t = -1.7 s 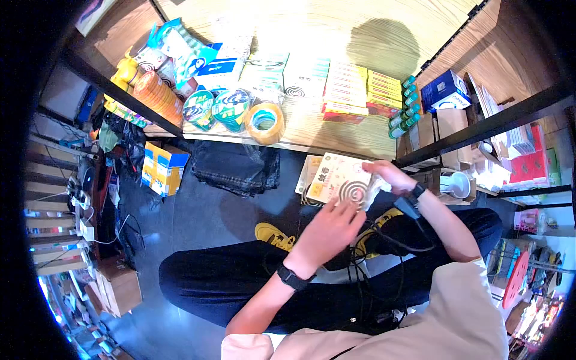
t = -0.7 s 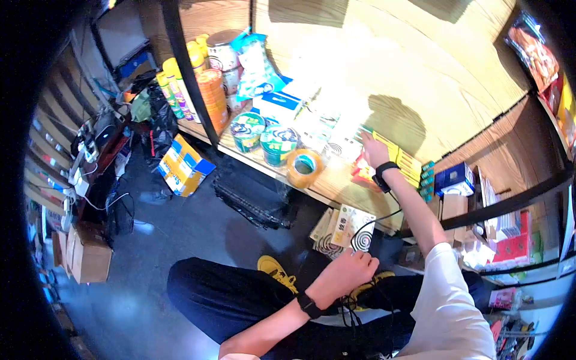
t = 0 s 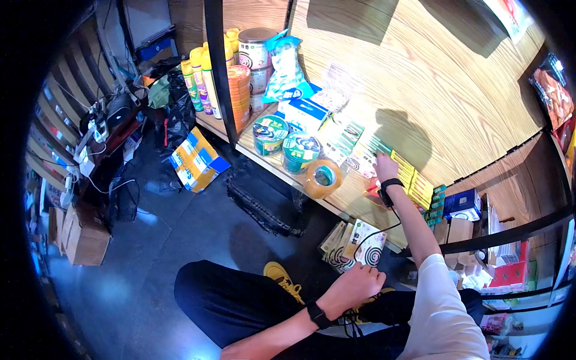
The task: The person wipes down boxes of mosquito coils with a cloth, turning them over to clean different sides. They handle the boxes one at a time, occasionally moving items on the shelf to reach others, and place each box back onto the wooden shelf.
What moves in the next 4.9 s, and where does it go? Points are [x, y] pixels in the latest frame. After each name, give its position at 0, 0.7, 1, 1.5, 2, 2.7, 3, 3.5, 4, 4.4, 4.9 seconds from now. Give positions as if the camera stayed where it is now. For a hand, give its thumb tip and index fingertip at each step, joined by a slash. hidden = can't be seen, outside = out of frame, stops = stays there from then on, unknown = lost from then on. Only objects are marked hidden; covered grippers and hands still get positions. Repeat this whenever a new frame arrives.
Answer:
white cloth: hidden [437, 200] [434, 259] [426, 261] [392, 277] [428, 251] [416, 253] [444, 241] [439, 245] [430, 247] [398, 272]
cream mosquito coil box with spiral picture: [364, 159] [405, 179] [392, 252] [392, 265] [394, 258] [388, 260] [379, 250] [375, 251] [386, 281] [388, 275] [379, 283]
left hand: [370, 281]/[372, 276] [388, 248]/[373, 221] [394, 266]/[395, 255] [399, 280]/[394, 259] [394, 284]/[391, 261] [395, 282]/[392, 256] [385, 250]/[385, 244] [379, 248]/[382, 242] [393, 273]/[392, 262] [394, 284]/[390, 274] [393, 286]/[388, 275]
right hand: [373, 163]/[379, 154] [435, 184]/[430, 181] [438, 239]/[436, 232] [432, 266]/[437, 246] [396, 293]/[401, 272] [427, 264]/[432, 248] [419, 273]/[422, 257] [446, 255]/[450, 241] [442, 258]/[442, 247] [437, 257]/[436, 248] [401, 282]/[406, 264]

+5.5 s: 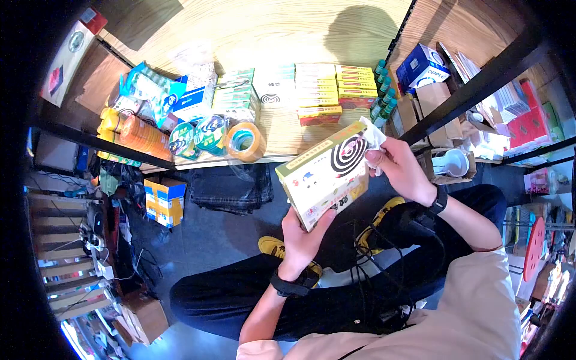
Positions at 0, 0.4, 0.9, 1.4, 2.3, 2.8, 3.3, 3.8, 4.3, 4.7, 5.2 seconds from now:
white cloth: [373, 138] [359, 145] [364, 174] [385, 138] [388, 188] [365, 202] [357, 171] [340, 192] [347, 195] [368, 158] [356, 161]
cream mosquito coil box with spiral picture: [326, 173] [330, 185] [335, 197] [340, 177] [341, 183] [317, 184] [342, 198] [353, 209] [312, 187] [292, 190] [331, 173]
left hand: [330, 210]/[319, 194] [330, 209]/[317, 192] [332, 214]/[324, 198] [328, 209]/[312, 193] [323, 209]/[310, 180] [293, 196]/[297, 180] [330, 213]/[304, 177] [333, 217]/[319, 188] [278, 190]/[294, 179] [266, 197]/[280, 188] [309, 205]/[332, 208]
right hand: [367, 149]/[362, 149] [370, 161]/[355, 133] [364, 175]/[353, 158] [370, 154]/[364, 127] [379, 187]/[372, 167] [368, 202]/[351, 191] [363, 184]/[349, 147] [342, 213]/[334, 158] [360, 194]/[343, 169] [367, 162]/[353, 132] [343, 167]/[341, 165]

